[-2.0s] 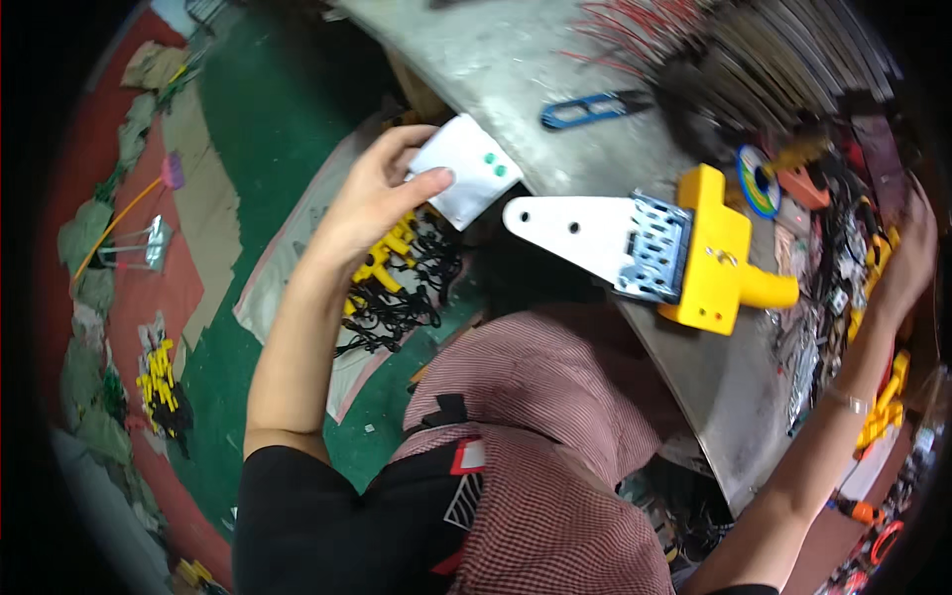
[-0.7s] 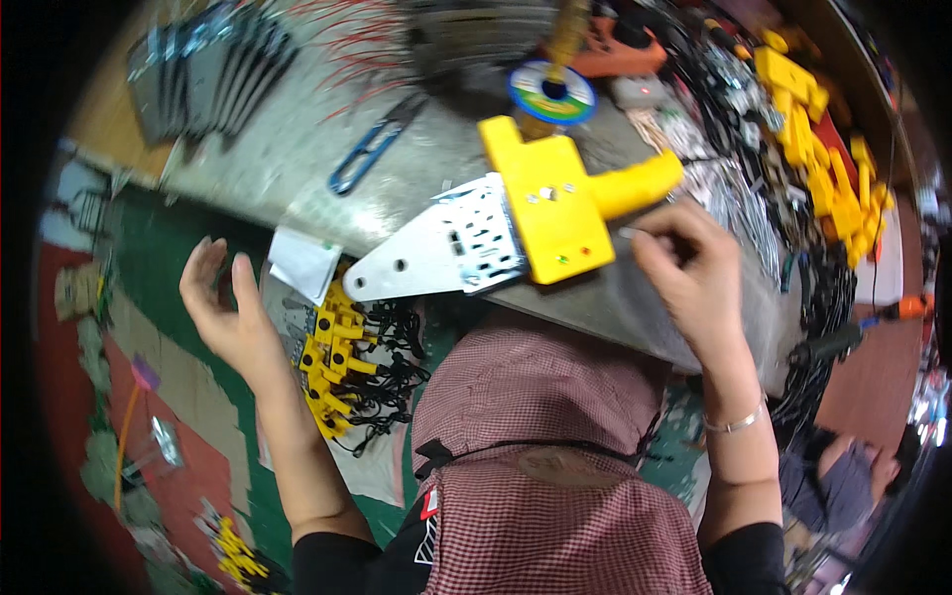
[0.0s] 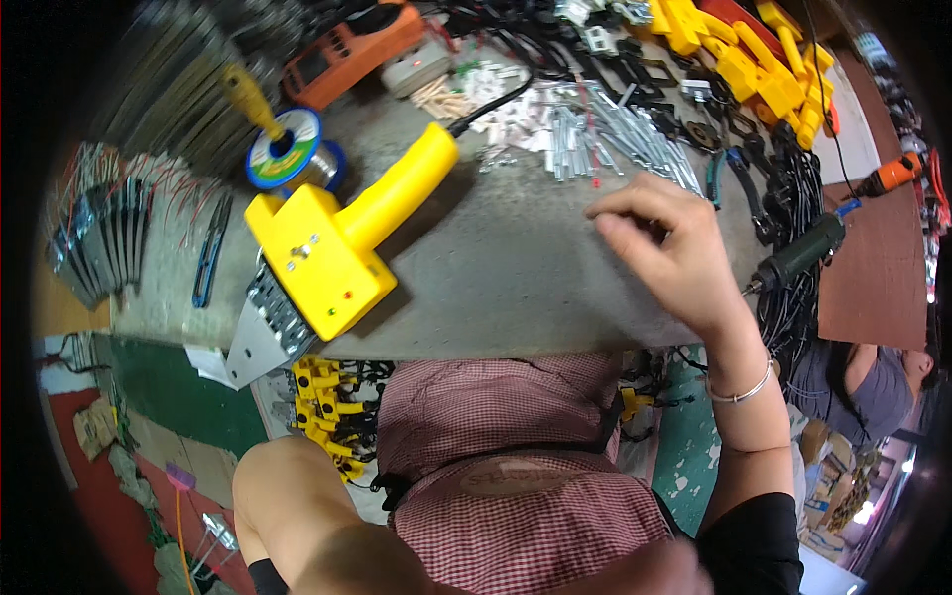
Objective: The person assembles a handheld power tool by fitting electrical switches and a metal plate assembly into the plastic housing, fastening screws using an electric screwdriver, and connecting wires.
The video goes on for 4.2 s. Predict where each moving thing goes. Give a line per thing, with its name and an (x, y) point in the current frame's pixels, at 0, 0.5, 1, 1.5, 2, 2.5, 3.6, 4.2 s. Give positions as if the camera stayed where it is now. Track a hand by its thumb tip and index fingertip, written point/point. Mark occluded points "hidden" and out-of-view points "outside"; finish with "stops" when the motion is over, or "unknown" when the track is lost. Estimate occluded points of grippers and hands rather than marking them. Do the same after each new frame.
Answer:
assembled yellow tool with cord: (320, 265) (320, 265) (320, 265) (320, 265) (316, 288) (328, 288) (334, 299) (340, 321)
round black knob: hidden (666, 123) (582, 211) (274, 294) (252, 284) (266, 279) (293, 276) hidden
left hand: (656, 583)/(667, 568) outside (500, 518)/(521, 514) (290, 315)/(266, 267) (234, 299)/(238, 262) (264, 287)/(262, 251) (304, 233)/(274, 301) (306, 310)/(313, 267)
right hand: (611, 226)/(604, 212) (663, 133)/(667, 106) (573, 252)/(594, 198) (467, 207)/(451, 197) (389, 181)/(388, 198) (369, 190)/(367, 206) (373, 197)/(372, 209) (379, 192)/(378, 199)

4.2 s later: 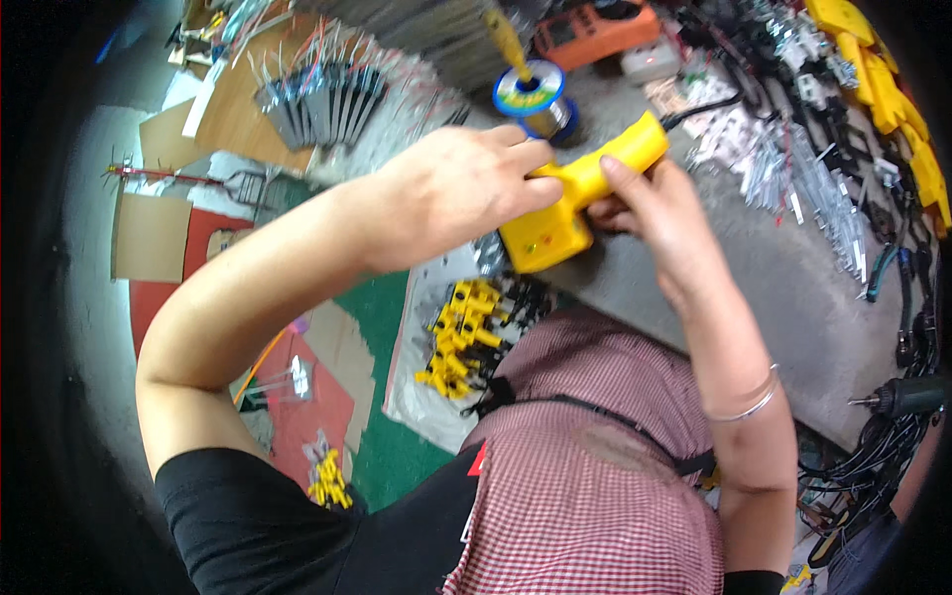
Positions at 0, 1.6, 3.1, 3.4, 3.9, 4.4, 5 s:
assembled yellow tool with cord: (543, 223) (417, 310) (398, 363) (394, 338) (394, 338) hidden hidden
metal heating plate assembly with white wires: hidden hidden hidden hidden (296, 113) (391, 134) (646, 271)
left hand: (511, 216)/(532, 187) (481, 315)/(479, 246) (504, 385)/(505, 380) (496, 362)/(499, 356) (303, 135)/(277, 136) (404, 166)/(346, 112) (688, 332)/(727, 276)
right hand: (604, 155)/(600, 162) outside (707, 201)/(713, 208) (700, 208)/(704, 213) (698, 269)/(702, 270) (851, 269)/(854, 268) (866, 156)/(869, 148)

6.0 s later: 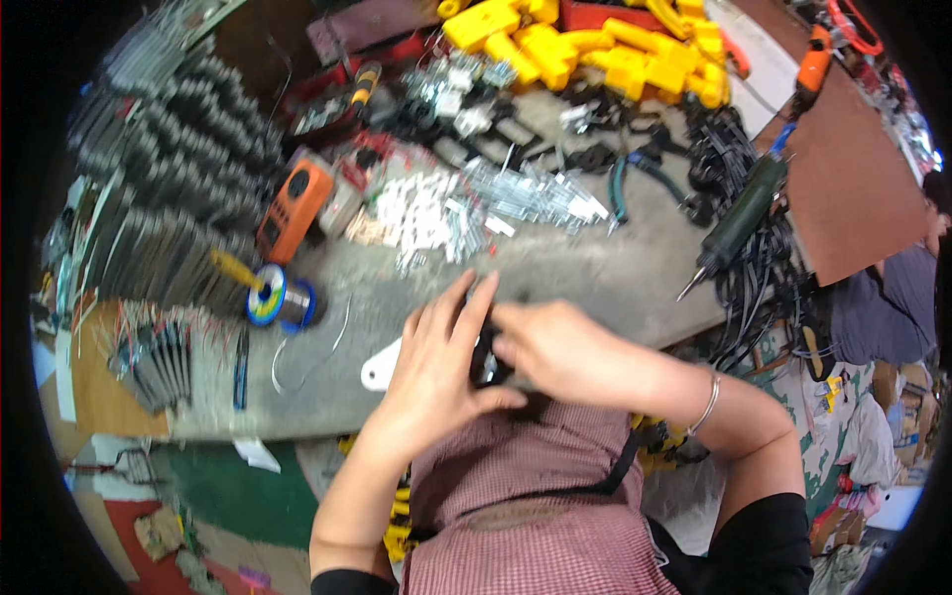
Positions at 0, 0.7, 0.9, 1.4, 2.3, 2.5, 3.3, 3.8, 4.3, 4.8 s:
metal heating plate assembly with white wires: (431, 361) (451, 364) stops
yellow housing half with switch holes: (547, 52) (549, 48) (556, 53) (416, 259) (306, 282) (390, 300) (392, 294) (412, 311) (419, 307) (432, 311)
plain yellow housing half: hidden hidden hidden (482, 344) (527, 112) stops
long silver screw: hidden hidden hidden hidden hidden hidden (534, 154) (469, 258) (479, 258) hidden
long silver screw: hidden hidden hidden hidden hidden hidden (545, 153) (506, 228) (538, 284) (415, 324)
left hand: (514, 393)/(496, 280) (520, 400)/(504, 313) (523, 403)/(507, 312) (486, 363)/(477, 256) (274, 396)/(342, 291) (328, 367)/(347, 281) (383, 352)/(368, 298) (396, 370)/(368, 314) (414, 371)/(383, 319) (430, 369)/(400, 322)
right hand: (505, 349)/(509, 327) (553, 89)/(579, 83) (566, 66)/(588, 62) (536, 315)/(544, 258) (541, 179)/(565, 182) (568, 171)/(575, 169) (525, 154)/(533, 157) (483, 209)/(486, 194) (517, 266)/(491, 188) (453, 283)/(448, 240)

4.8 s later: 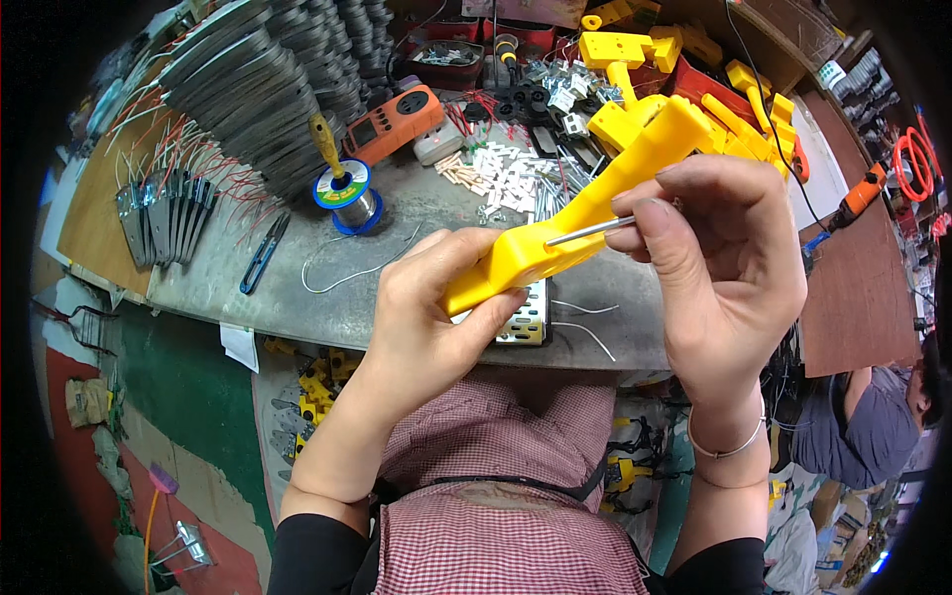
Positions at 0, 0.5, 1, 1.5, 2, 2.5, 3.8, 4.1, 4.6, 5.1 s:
yellow housing half with switch holes: (538, 250) (535, 243) (509, 243) (508, 243) (511, 243) (523, 247) (646, 297) (600, 318) (595, 320) (583, 309)
long silver screw: hidden hidden hidden hidden hidden hidden (601, 253) (557, 281) (557, 284) hidden
long silver screw: (592, 231) hidden hidden hidden hidden hidden (587, 329) (554, 351) (555, 353) hidden
left hand: (507, 303)/(499, 250) (498, 291)/(484, 241) (482, 288)/(456, 235) (482, 288)/(455, 235) (488, 289)/(461, 236) (492, 291)/(473, 242) (567, 321)/(573, 221) (550, 369)/(558, 246) (552, 370)/(556, 246) (557, 369)/(568, 248)
right hand: (641, 211)/(656, 180) (759, 289)/(771, 332) (778, 300)/(788, 346) (815, 318)/(811, 363) (885, 454)/(869, 485) unknown

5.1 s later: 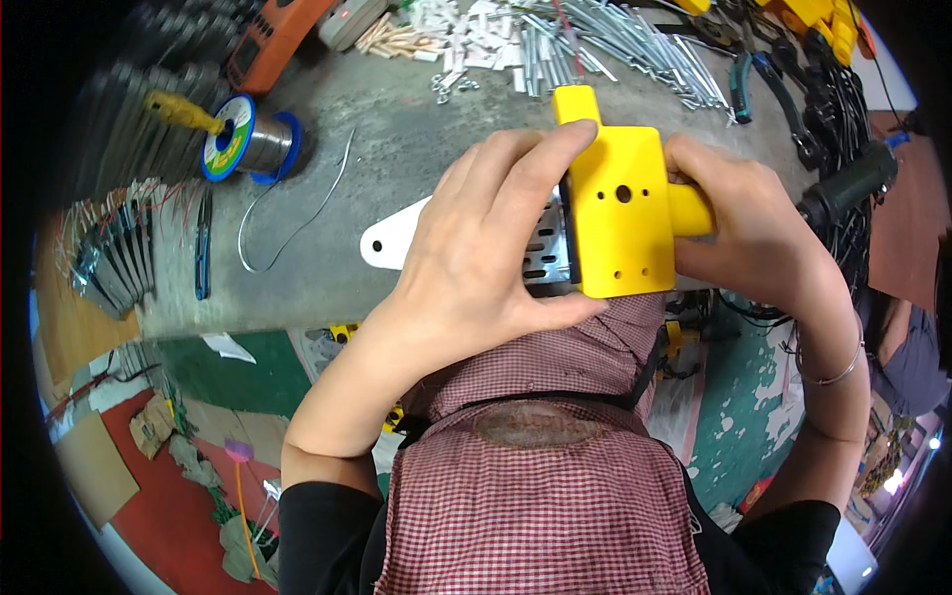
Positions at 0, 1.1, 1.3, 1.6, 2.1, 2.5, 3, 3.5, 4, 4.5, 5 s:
metal heating plate assembly with white wires: (528, 241) (514, 241) (507, 247) (502, 251) (475, 241) (475, 241) (475, 241) (517, 238) (511, 245) (507, 252) (507, 251)
black rectangular spacer frame: (571, 235) (560, 239) (558, 236) (556, 239) (550, 230) stops
yellow housing half with switch holes: (622, 208) (613, 212) stops
dark green electric screwdriver: (849, 184) (829, 159) (792, 167) (780, 173) (764, 176) (757, 171) (764, 165) (772, 157) (778, 164) (786, 167) (788, 160)
small steel nut: hidden hidden hidden hidden hidden (417, 127) (447, 142) (482, 159) (520, 180) (535, 182) (532, 182)
left hand: (591, 304)/(589, 127) (572, 298)/(575, 141) (571, 300)/(579, 138) (568, 305)/(575, 145) (502, 210)/(483, 95) (383, 156)/(405, 94) (414, 145)/(415, 133) (506, 188)/(490, 180) (502, 195)/(498, 183) (513, 198)/(517, 174) (514, 203)/(515, 180)
right hand: (674, 239)/(658, 175) (895, 149)/(858, 101) (856, 151)/(830, 123) (847, 160)/(819, 131) (829, 161)/(797, 121) (821, 155)/(794, 119) (830, 152)/(798, 114) (834, 150)/(804, 118) (840, 150)/(808, 125) (848, 146)/(820, 129) (858, 148)/(829, 127)

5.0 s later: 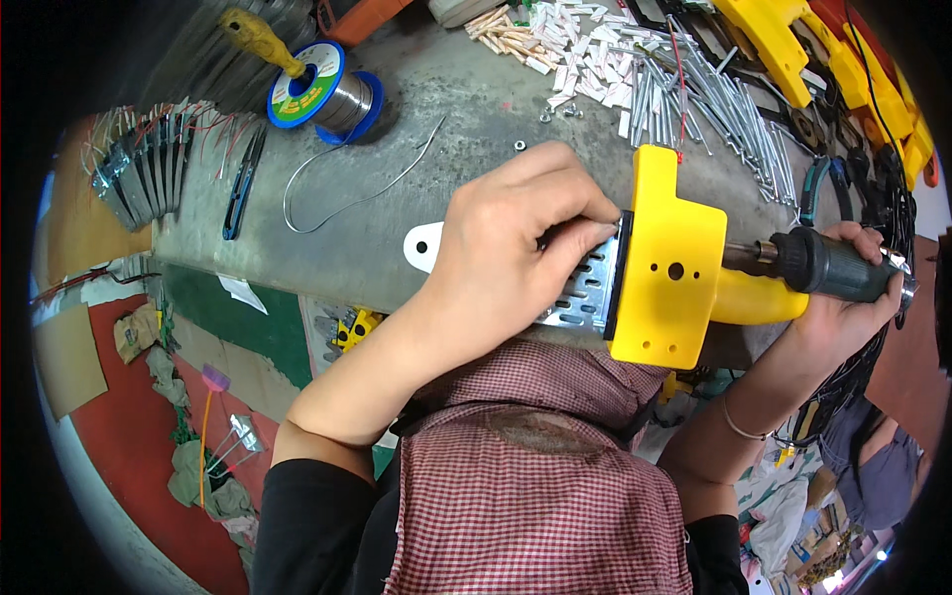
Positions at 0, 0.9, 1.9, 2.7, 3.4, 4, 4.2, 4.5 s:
metal heating plate assembly with white wires: (570, 283) (543, 257) (541, 245) (547, 235) (551, 257) (478, 248) (486, 252) (452, 258)
black rectangular spacer frame: (620, 275) (619, 268) (619, 261) (620, 262) (611, 269) (534, 263) (535, 261) (514, 270)
yellow housing half with switch holes: (671, 280) (671, 273) (669, 267) (674, 269) (665, 273) (587, 277) (587, 278) (563, 282)
dark green electric screwdriver: (833, 266) (808, 345) (815, 336) (819, 349) (879, 321) (884, 304) stops
small steel nut: (616, 226) hidden (556, 207) (560, 202) hidden hidden hidden hidden
small steel nut: (519, 146) (538, 168) (585, 303) (597, 313) hidden hidden hidden hidden
left hand: (590, 239)/(599, 218) (533, 215)/(542, 156) (560, 309)/(557, 307) (572, 313)/(574, 300) (551, 332)/(579, 252) (483, 245)/(487, 183) (516, 266)/(519, 187) (511, 226)/(517, 162)
right hand: (897, 277)/(878, 249) (865, 369)/(861, 319) (870, 365)/(862, 326) (872, 365)/(862, 333) (893, 355)/(891, 316) (716, 196)/(725, 203) (682, 97)/(700, 102) (615, 164)/(630, 154)

